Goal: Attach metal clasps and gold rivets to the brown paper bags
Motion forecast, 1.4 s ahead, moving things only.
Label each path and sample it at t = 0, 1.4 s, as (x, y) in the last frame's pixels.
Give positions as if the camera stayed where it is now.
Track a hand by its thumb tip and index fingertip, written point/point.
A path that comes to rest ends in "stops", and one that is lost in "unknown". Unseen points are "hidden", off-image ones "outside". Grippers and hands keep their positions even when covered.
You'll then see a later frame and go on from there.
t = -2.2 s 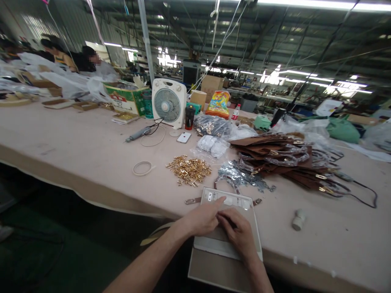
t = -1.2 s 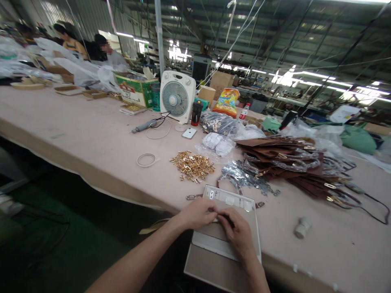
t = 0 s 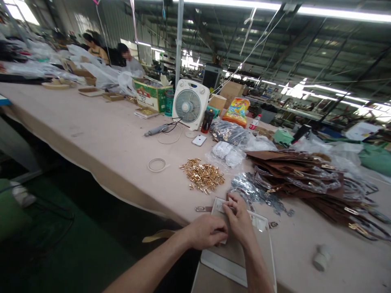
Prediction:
beige bag with white trim: (235, 252) (235, 239)
left hand: (225, 239)/(227, 241) (212, 218)/(212, 219)

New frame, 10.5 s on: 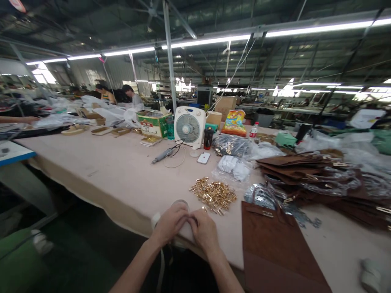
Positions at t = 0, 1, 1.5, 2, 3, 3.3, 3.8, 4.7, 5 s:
thin white tape roll: (180, 207) (175, 200) (173, 197) stops
small gold metal clasp: hidden hidden (205, 215) (245, 221) (242, 222) (242, 223) (242, 223) (237, 221) (240, 222)
left hand: (187, 217)/(190, 218) (185, 204)/(189, 190) (209, 216)/(210, 213) (245, 229)/(244, 223) (243, 227)/(240, 220) (243, 229)/(242, 220) (243, 227)/(241, 220) (238, 223)/(239, 220) (242, 226)/(239, 219)
right hand: (193, 219)/(189, 220) (231, 220)/(231, 217) (244, 220)/(243, 216) (250, 219)/(246, 217) (246, 221)/(243, 218) (247, 222)/(244, 217) (246, 222)/(244, 217) (242, 223)/(236, 218) (243, 222)/(237, 220)

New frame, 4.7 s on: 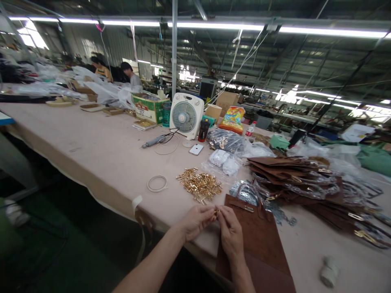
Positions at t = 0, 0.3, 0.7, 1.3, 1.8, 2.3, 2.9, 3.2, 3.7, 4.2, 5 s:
small gold metal clasp: (216, 212) (219, 213) (220, 215) (226, 218) (219, 213) (219, 214) (218, 216) (220, 217) (221, 222) (229, 218) (267, 235)
left hand: (216, 213)/(219, 211) (220, 216)/(219, 210) (225, 228)/(221, 213) (226, 227)/(227, 213) (221, 218)/(221, 208) (219, 219)/(222, 206) (219, 215)/(220, 212) (219, 218)/(221, 212) (221, 223)/(225, 218) (221, 222)/(228, 216) (246, 215)/(238, 203)
right hand: (221, 214)/(216, 208) (222, 212)/(216, 210) (225, 212)/(220, 216) (230, 213)/(223, 214) (223, 219)/(219, 215) (224, 219)/(221, 215) (224, 220)/(221, 220) (226, 218)/(222, 217) (227, 219)/(223, 221) (229, 221)/(225, 216) (273, 238)/(270, 231)

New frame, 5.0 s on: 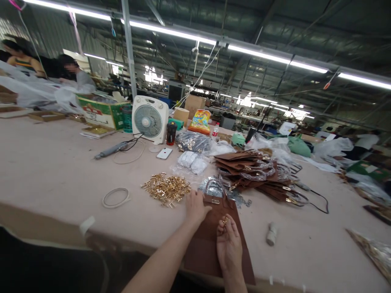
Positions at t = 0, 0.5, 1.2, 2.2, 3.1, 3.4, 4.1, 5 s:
brown bag with handles: (218, 238) (217, 237) (209, 258) (209, 257) (209, 256) (208, 256) (208, 258) (208, 240)
small gold metal clasp: (225, 221) (224, 225) (228, 223) (218, 219) (215, 219) hidden hidden hidden
left hand: (211, 209)/(204, 199) (206, 198)/(202, 199) (200, 216)/(198, 206) (199, 217)/(201, 211) (199, 218)/(200, 213) (199, 218)/(199, 214) (200, 218)/(200, 213) (198, 223)/(197, 218)
right hand: (229, 222)/(228, 217) (222, 225)/(222, 219) (227, 224)/(226, 218) (219, 224)/(216, 217) (219, 224)/(214, 219) stops

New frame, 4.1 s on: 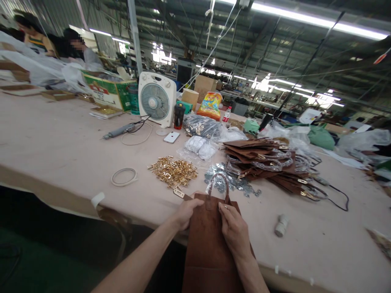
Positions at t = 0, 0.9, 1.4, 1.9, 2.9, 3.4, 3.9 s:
brown bag with handles: (213, 244) (215, 224) (212, 232) (211, 224) (212, 240) (215, 244) (214, 243)
left hand: (206, 204)/(206, 199) (203, 207)/(202, 203) (196, 194)/(205, 198) (192, 191)/(203, 192) (193, 190)/(203, 187) stops

